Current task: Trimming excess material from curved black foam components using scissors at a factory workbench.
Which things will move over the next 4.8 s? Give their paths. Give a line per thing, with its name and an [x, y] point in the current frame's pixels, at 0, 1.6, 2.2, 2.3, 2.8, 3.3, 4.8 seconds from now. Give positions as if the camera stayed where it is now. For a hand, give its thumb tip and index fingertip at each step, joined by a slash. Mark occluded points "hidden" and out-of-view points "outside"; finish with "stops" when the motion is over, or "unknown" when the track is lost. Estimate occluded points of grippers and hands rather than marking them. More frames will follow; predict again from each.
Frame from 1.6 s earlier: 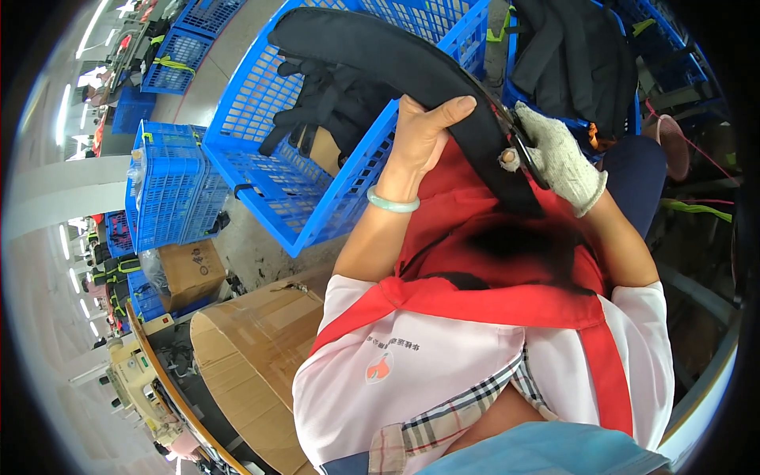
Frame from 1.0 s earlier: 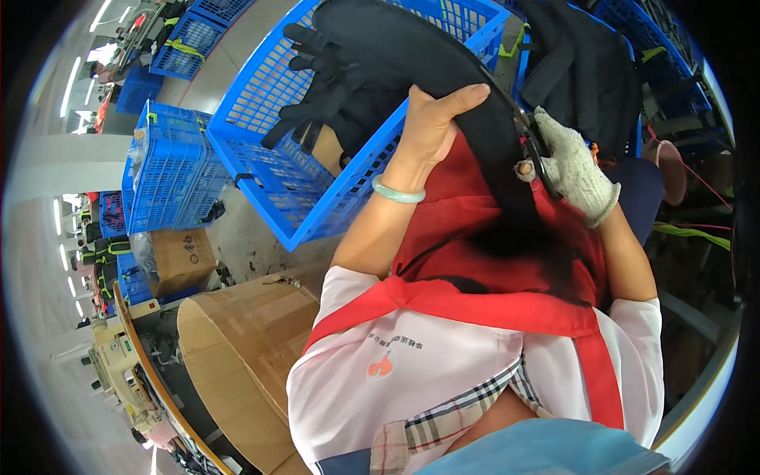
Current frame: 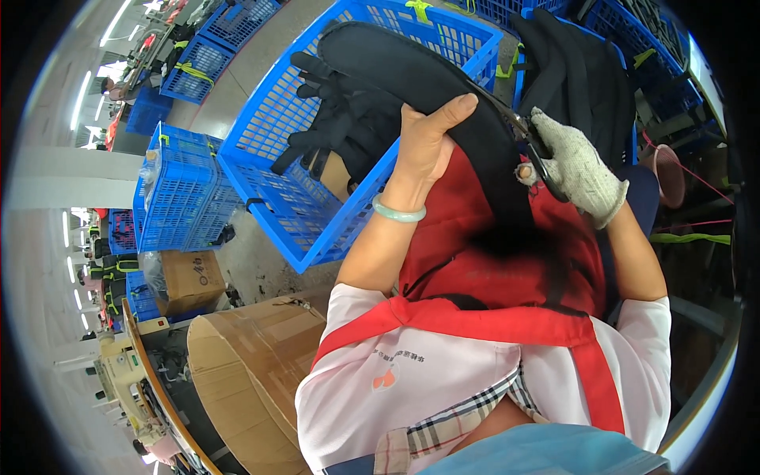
metal scissors with black handles: [522, 131] [539, 99] [547, 82] [549, 79] [522, 55] [514, 108] [513, 147]
curved black foam strap: [457, 97] [492, 91] [512, 100] [514, 94] [479, 88] [477, 154] [465, 188]
left hand: [474, 105]/[466, 85] [466, 62]/[461, 40] [492, 61]/[492, 36] [478, 41]/[476, 22] outside [484, 71]/[477, 54] [482, 122]/[476, 106]
right hand: [514, 171]/[529, 117] [525, 142]/[540, 85] [530, 130]/[542, 83] [533, 124]/[555, 96] [492, 107]/[495, 73] [505, 133]/[501, 132] [498, 187]/[504, 155]

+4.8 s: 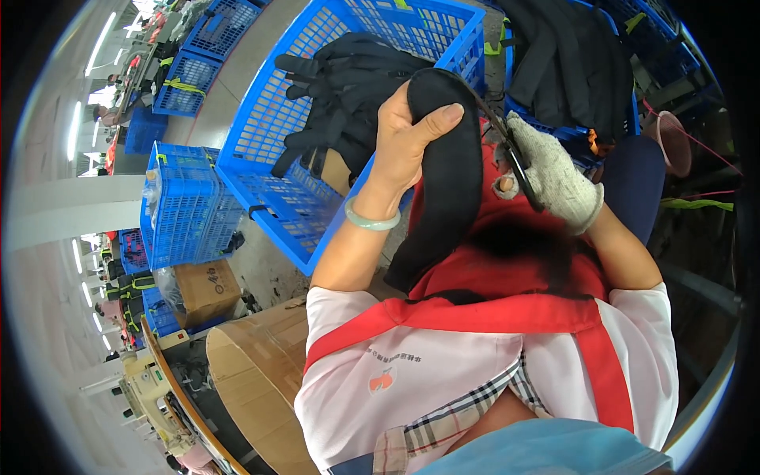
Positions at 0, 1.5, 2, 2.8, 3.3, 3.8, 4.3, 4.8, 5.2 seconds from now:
metal scissors with black handles: [502, 131] [575, 177] [579, 187] [598, 189] [600, 177] [590, 171] [601, 119] [521, 160] [511, 162]
curved black foam strap: [451, 184] [471, 237] [463, 239] [457, 248] [458, 249] [466, 246] [509, 188] [418, 125] [413, 124]
left hand: [462, 111]/[454, 95] [533, 207]/[538, 185] [524, 202]/[526, 185] [544, 221]/[554, 199] [546, 226]/[546, 214] [543, 223]/[548, 204] [501, 222]/[498, 185] [473, 164]/[464, 142] [476, 169]/[467, 147]
right hand: [490, 176]/[495, 139] [581, 229]/[583, 166] [583, 236]/[589, 185] [615, 211]/[617, 188] [619, 217]/[629, 170] [612, 213]/[622, 149] [580, 131]/[566, 149] [512, 188]/[513, 168] [505, 192]/[511, 178]

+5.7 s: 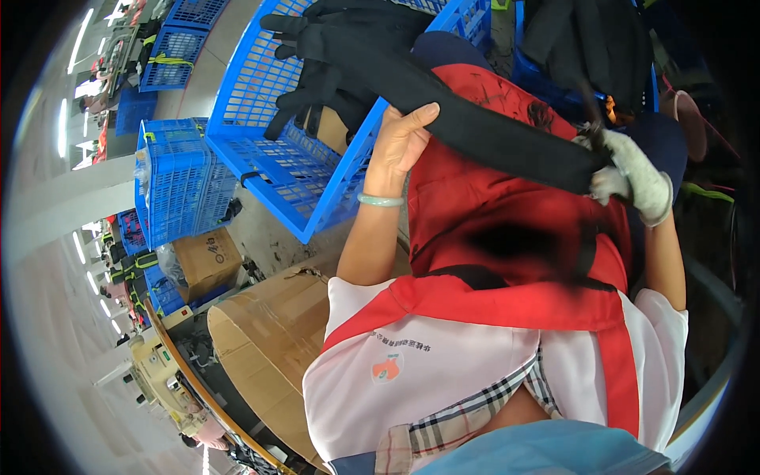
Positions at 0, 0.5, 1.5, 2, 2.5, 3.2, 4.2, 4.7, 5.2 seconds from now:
metal scissors with black handles: [596, 128] [525, 126] [519, 125] [526, 125] [522, 129] [519, 128] [547, 115] [542, 137] [654, 23]
curved black foam strap: [454, 119] [478, 132] [484, 129] [486, 130] [488, 129] [494, 132] [487, 119] [492, 98] [643, 42]
left hand: [431, 105]/[427, 82] [470, 123]/[462, 96] [481, 120]/[471, 91] [474, 115]/[467, 92] [478, 120]/[471, 96] [482, 121]/[477, 99] [469, 103]/[462, 87] [449, 76]/[457, 64] [568, 184]/[577, 176]
right hand: [595, 167]/[583, 145] [541, 156]/[540, 116] [531, 136]/[522, 126] [540, 155]/[541, 119] [535, 148]/[531, 123] [533, 149]/[523, 125] [539, 123]/[534, 112] [543, 130]/[527, 137] [637, 22]/[634, 22]

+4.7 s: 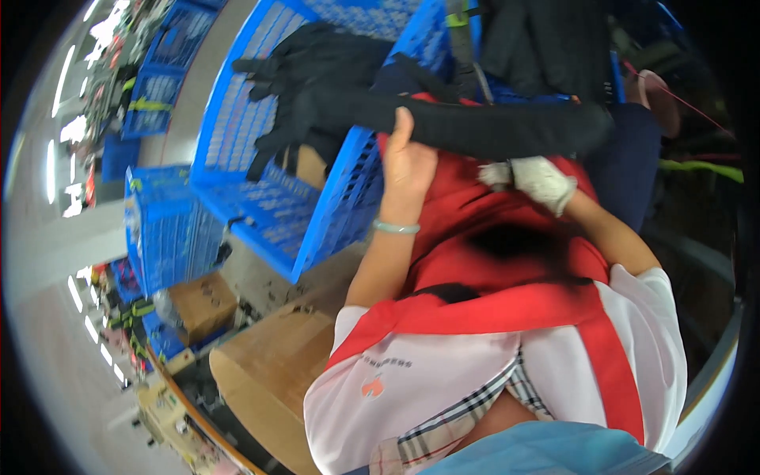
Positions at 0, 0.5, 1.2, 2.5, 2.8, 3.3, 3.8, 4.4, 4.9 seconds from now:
metal scissors with black handles: [503, 154] [604, 10] [590, 49] [607, 37] [608, 53] [613, 47] [607, 54] [600, 49] [527, 65]
curved black foam strap: [449, 126] [587, 38] [589, 59] [571, 24] [571, 24] hidden hidden hidden hidden
curved black foam strap: hidden hidden hidden hidden hidden hidden [391, 157] [354, 133] [370, 117]
left hand: [406, 111]/[413, 97] [538, 194]/[545, 184] [537, 189]/[544, 182] [539, 183]/[547, 176] [519, 160]/[527, 152] [353, 148]/[355, 148] [384, 171]/[362, 166] [350, 143]/[356, 151] [400, 131]/[401, 113]
right hand: [504, 147]/[489, 157] [587, 13]/[585, 14] [580, 57]/[595, 57] [605, 45]/[619, 47] [608, 61]/[618, 57] [606, 60]/[607, 58] [603, 67]/[608, 57] [595, 59]/[600, 54] [527, 70]/[515, 85]

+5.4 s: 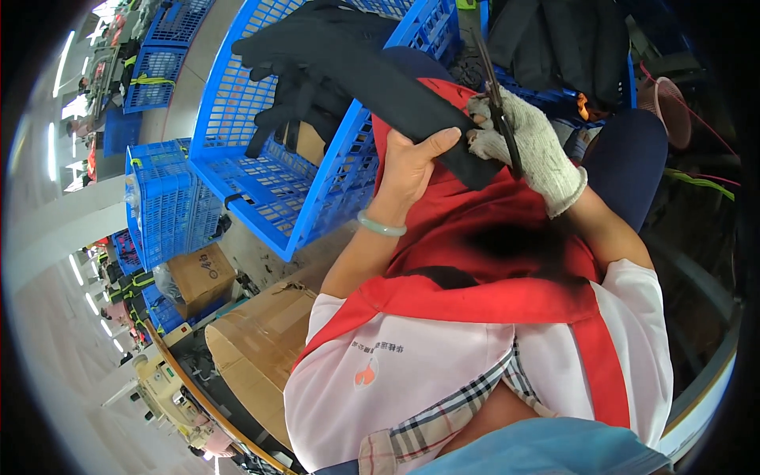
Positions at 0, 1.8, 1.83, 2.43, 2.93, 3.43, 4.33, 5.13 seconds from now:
metal scissors with black handles: [496, 104] [493, 146] [493, 147] [491, 114] [496, 160] [486, 157] [477, 142] [492, 130]
curved black foam strap: [382, 89] [385, 94] [385, 94] [375, 90] [381, 99] [385, 89] [373, 90] [408, 80]
left hand: [451, 134]/[439, 107] [461, 148]/[451, 123] [463, 149]/[453, 124] [452, 143]/[447, 127] [428, 135]/[421, 117] [439, 137]/[432, 118] [422, 126]/[413, 100] [442, 113]/[439, 92]
right hand: [473, 142]/[477, 120] [489, 184]/[503, 158] [486, 182]/[503, 156] [471, 154]/[489, 129] [491, 210]/[507, 154] [480, 203]/[499, 160] [483, 171]/[495, 151] [489, 147]/[502, 145]

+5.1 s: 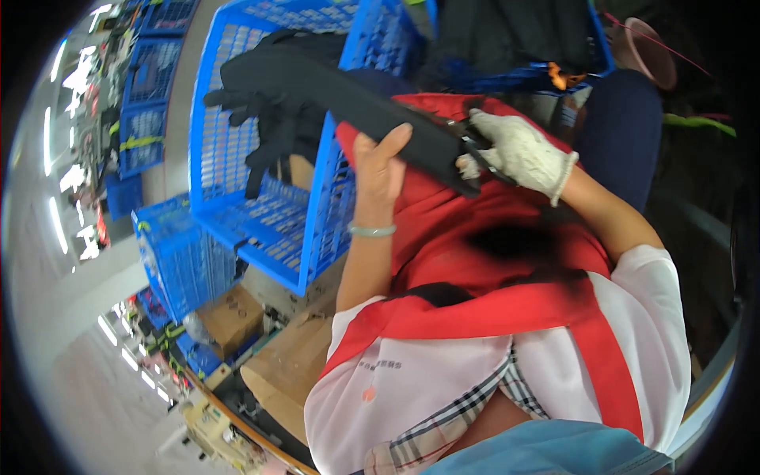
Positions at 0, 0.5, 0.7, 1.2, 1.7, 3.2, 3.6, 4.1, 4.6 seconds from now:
metal scissors with black handles: [461, 134] [465, 137] [464, 140] [459, 140] [454, 142] [433, 138] [428, 135] [425, 127] [432, 120]
curved black foam strap: [362, 107] [349, 100] [348, 110] [348, 106] [343, 113] [320, 119] [319, 127] [309, 126] [304, 121]
left hand: [405, 131]/[397, 109] [417, 136]/[407, 118] [390, 134]/[384, 118] [410, 139]/[399, 120] [388, 137]/[381, 120] [349, 129]/[338, 108] [358, 134]/[349, 117] [343, 126]/[329, 116] [337, 123]/[326, 105]
right hand: [461, 154]/[475, 145] [468, 162]/[473, 140] [462, 169]/[474, 151] [452, 172]/[465, 142] [447, 178]/[467, 150] [433, 189]/[439, 126] [429, 184]/[439, 122] [431, 177]/[438, 117] [431, 178]/[436, 101]

